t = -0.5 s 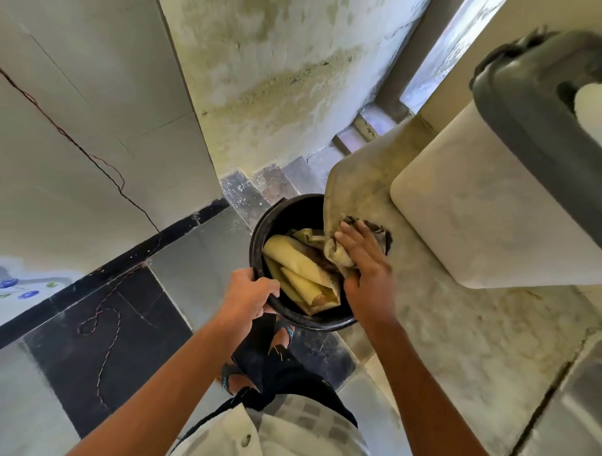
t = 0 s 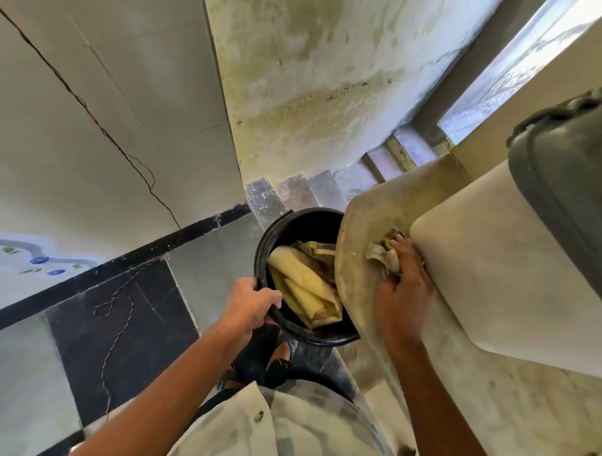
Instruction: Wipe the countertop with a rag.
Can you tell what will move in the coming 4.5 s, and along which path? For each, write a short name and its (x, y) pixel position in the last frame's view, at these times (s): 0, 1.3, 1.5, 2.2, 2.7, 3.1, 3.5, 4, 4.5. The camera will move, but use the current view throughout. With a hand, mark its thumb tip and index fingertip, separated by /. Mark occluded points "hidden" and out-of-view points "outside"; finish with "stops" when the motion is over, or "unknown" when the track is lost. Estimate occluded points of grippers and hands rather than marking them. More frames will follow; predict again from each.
black bucket with scraps: (315, 277) (307, 232) (306, 221) (313, 226) (313, 231) (314, 227) (321, 218) (309, 223) (302, 232)
dirty patterned rag: (388, 253) (336, 228) (394, 159) (395, 166) (410, 174) (384, 187) (355, 202) (315, 188) (339, 219)
left hand: (278, 307)/(276, 299) (264, 246)/(262, 238) (266, 235)/(265, 226) (270, 233)/(269, 223) (271, 240)/(270, 232) (273, 238)/(274, 231) (288, 229)/(289, 224) (278, 234)/(280, 229) (269, 246)/(271, 242)
right hand: (392, 268)/(388, 243) (343, 259)/(340, 222) (395, 172)/(392, 157) (407, 174)/(400, 171) (406, 173)/(410, 179) unknown

